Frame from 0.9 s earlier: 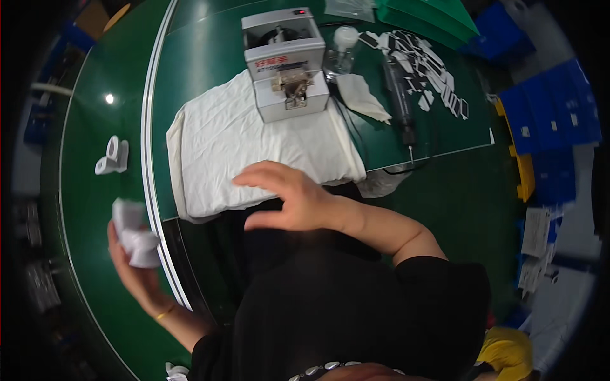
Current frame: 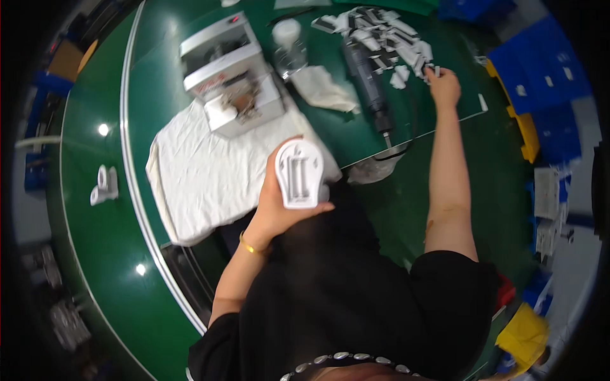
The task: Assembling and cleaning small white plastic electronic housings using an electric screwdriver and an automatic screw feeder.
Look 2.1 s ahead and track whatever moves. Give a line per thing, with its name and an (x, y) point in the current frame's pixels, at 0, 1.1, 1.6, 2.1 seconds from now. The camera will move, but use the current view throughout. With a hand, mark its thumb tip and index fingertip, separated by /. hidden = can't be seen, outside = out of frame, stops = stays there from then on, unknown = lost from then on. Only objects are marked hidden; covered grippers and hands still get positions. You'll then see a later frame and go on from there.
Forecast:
white plastic housing: (299, 173) (264, 175) (260, 159) (270, 141)
small white wiping cloth: (322, 90) (322, 90) (322, 85) (285, 142)
small black and white battery cover: (435, 72) hidden hidden (301, 168)
left hand: (329, 209)/(294, 141) (306, 208)/(242, 143) (295, 174)/(237, 130) (284, 152)/(248, 122)
right hand: (424, 70)/(437, 71) (337, 125)/(336, 106) (323, 95)/(326, 91) (278, 170)/(277, 156)

